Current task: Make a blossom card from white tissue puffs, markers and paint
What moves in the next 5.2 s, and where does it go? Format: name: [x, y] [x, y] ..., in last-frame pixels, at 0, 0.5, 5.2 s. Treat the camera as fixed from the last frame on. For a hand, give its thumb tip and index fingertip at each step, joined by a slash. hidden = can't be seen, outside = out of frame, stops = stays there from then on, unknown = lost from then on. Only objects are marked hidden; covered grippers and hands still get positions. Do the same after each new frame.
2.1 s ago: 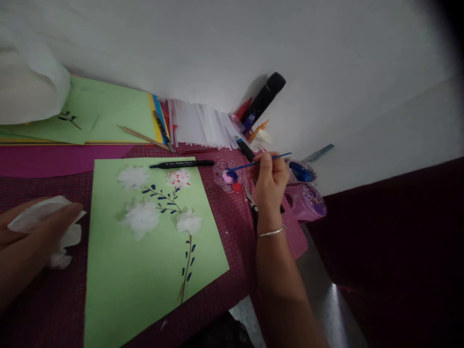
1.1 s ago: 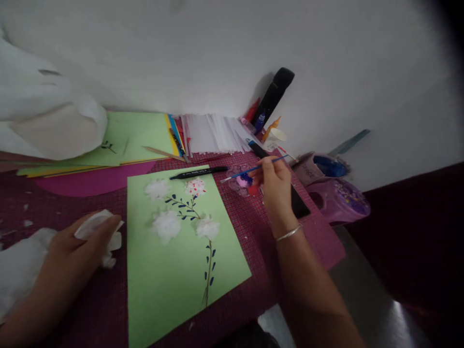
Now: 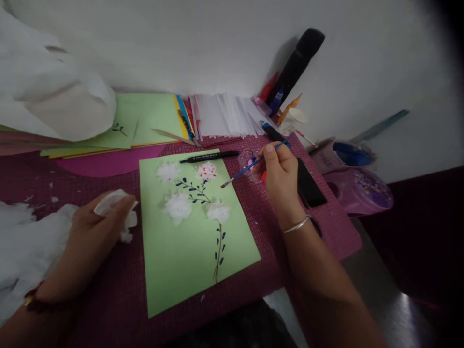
thin blue paintbrush: [255, 163] [242, 175] [240, 185]
right hand: [268, 142]/[260, 157] [246, 154]/[245, 169] [242, 165]/[242, 178]

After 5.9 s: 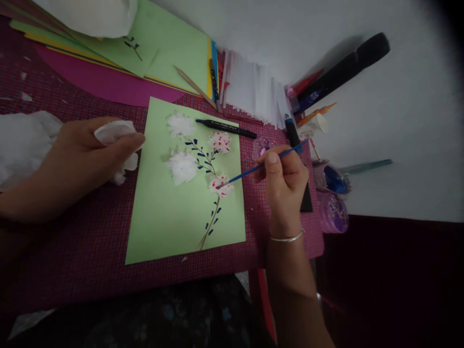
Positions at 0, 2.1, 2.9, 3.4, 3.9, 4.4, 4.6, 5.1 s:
thin blue paintbrush: [258, 167] [321, 168] [221, 156] [217, 151] [222, 144] [232, 143] [226, 144] [227, 144]
left hand: [142, 139]/[139, 148] [142, 145]/[129, 159] stops
right hand: [273, 152]/[262, 165] [361, 161]/[338, 169] [232, 135]/[228, 150] [231, 133]/[228, 145] [235, 131]/[232, 142] [246, 128]/[241, 141] [238, 130]/[233, 142] [239, 130]/[233, 141]

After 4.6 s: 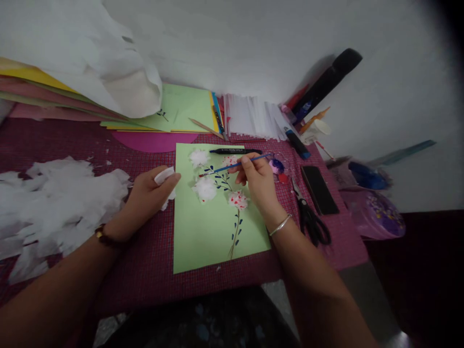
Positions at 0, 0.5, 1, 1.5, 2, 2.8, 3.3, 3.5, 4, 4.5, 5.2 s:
thin blue paintbrush: [236, 165] [236, 165] [246, 167] [245, 169] [249, 171] [247, 175] [236, 178] [242, 175] [239, 173] [237, 172] [244, 170]
right hand: [242, 154]/[240, 162] [243, 153]/[241, 162] [254, 156]/[251, 163] [251, 158]/[247, 166] [254, 157]/[249, 169] [252, 160]/[248, 171] [242, 166]/[240, 175] [249, 163]/[245, 172] [246, 163]/[243, 171] [243, 163]/[240, 170] [253, 160]/[248, 167]

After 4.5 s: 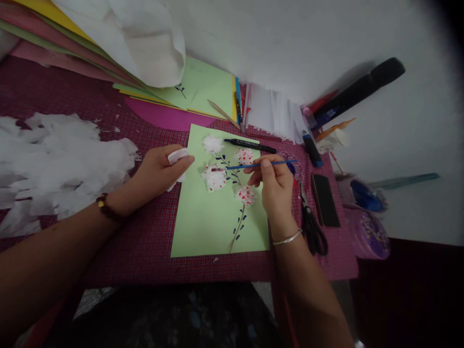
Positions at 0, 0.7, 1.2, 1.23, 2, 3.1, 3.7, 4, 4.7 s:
thin blue paintbrush: [254, 165] [262, 164] [257, 165] [257, 165] [256, 170] [245, 170] [267, 162] [263, 168] [261, 168]
right hand: [264, 157]/[257, 164] [276, 156]/[266, 163] [269, 156]/[261, 163] [270, 156]/[262, 163] [269, 161]/[260, 167] [248, 166]/[243, 170] [274, 161]/[272, 159] [270, 160]/[266, 166] [272, 156]/[265, 164]

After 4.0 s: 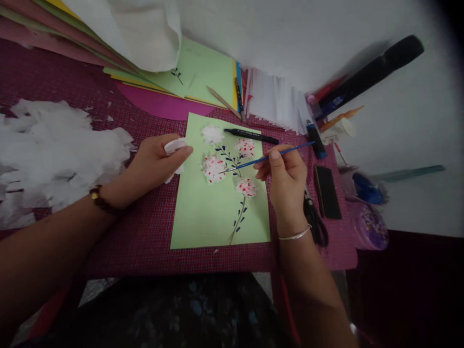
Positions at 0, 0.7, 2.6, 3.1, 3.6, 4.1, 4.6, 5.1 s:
thin blue paintbrush: [265, 159] [263, 158] [335, 161] [337, 168] [339, 170] [266, 117] [246, 116] [252, 114]
right hand: [272, 149]/[268, 156] [275, 145]/[267, 154] [344, 155]/[332, 158] [349, 163]/[336, 167] [368, 164]/[358, 173] [282, 101]/[269, 113] [257, 103]/[250, 113] [266, 103]/[257, 112]

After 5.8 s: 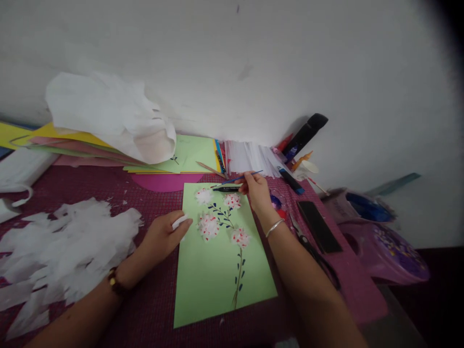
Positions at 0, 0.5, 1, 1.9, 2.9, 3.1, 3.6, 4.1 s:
thin blue paintbrush: [236, 179] [239, 179] [238, 181] [236, 184] [229, 186] [224, 189] [223, 188] [227, 184]
right hand: [243, 171]/[240, 176] [247, 171]/[243, 176] [244, 173]/[241, 178] [240, 173]/[238, 181] [236, 175]/[235, 182] [229, 178]/[230, 185] stops

